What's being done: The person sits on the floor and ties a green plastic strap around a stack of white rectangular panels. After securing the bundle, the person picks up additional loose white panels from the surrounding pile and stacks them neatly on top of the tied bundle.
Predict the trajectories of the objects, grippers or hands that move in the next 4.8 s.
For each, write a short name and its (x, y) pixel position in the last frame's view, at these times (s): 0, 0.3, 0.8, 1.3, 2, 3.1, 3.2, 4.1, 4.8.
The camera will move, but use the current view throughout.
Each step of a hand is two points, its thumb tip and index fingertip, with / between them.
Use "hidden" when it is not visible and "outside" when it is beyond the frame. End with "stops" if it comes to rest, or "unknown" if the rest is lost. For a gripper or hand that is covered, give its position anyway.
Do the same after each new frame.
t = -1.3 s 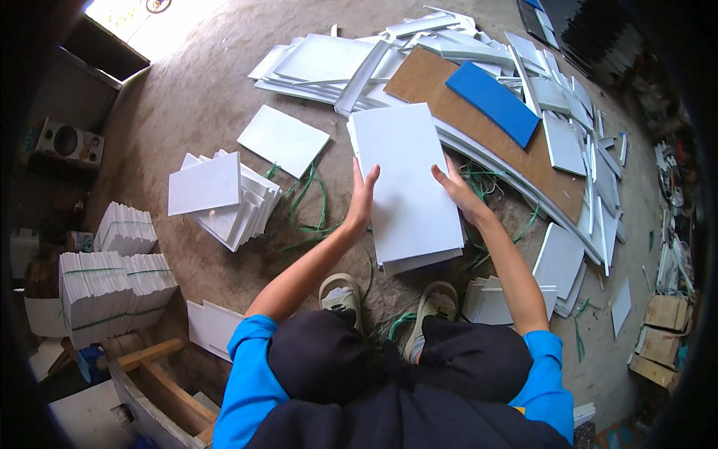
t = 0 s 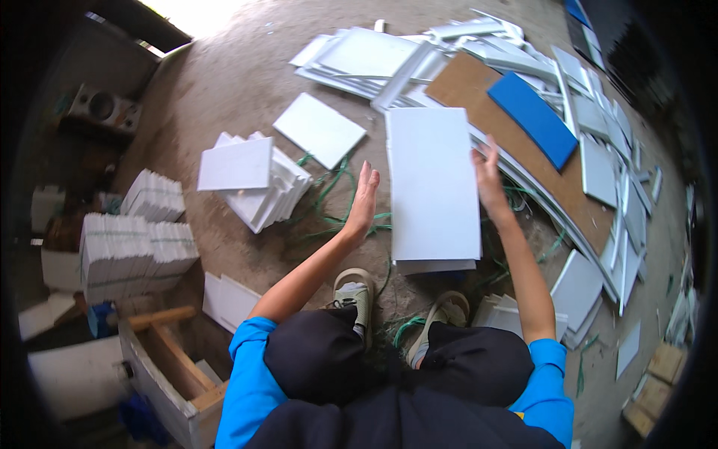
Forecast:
bunch of white panels: (237, 166) (237, 166) (237, 166) (232, 177) (227, 214) (238, 195) (242, 193) (246, 192) (227, 221)
white rectangular panel: hidden hidden hidden hidden (247, 176) (260, 128) (262, 127) (241, 139) (241, 139)
left hand: (373, 174)/(363, 164) (288, 197)/(282, 189) (256, 208)/(245, 206) (241, 197)/(233, 201) (224, 225)/(229, 224) (230, 208)/(231, 207) (233, 206)/(234, 205) (246, 208)/(240, 212) (226, 242)/(235, 236)
right hand: (472, 150)/(487, 136) (406, 95)/(409, 79) (290, 127)/(293, 119) (268, 168)/(266, 140) (287, 186)/(287, 173) (326, 133)/(334, 116) (326, 133)/(335, 116) (275, 186)/(277, 165) (290, 185)/(296, 163)

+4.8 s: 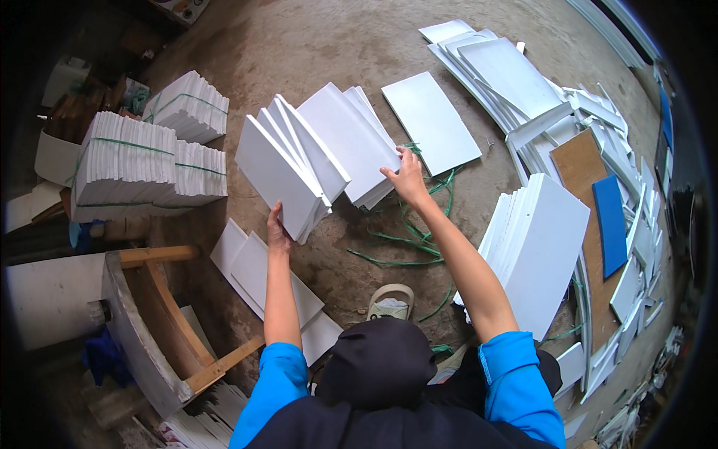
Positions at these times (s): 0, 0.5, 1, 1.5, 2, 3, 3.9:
bunch of white panels: (285, 174) (279, 188) (336, 145) stops
white rectangular panel: (347, 140) (358, 135) (438, 96) (428, 122) (425, 117) (543, 252) (545, 262)
thin stack of white panels: hidden hidden hidden (425, 124) (432, 115) (549, 264) (553, 276)
left hand: (278, 202)/(287, 195) (274, 217)/(279, 209) (338, 170)/(313, 165) (423, 135)/(406, 129) (432, 146)/(406, 145) (533, 235)/(504, 197) (539, 245)/(530, 206)
right hand: (384, 170)/(399, 148) (406, 147)/(421, 124) (478, 127)/(496, 118) (458, 139)/(471, 124) (449, 125)/(459, 119) (560, 265)/(583, 252) (551, 272)/(581, 258)

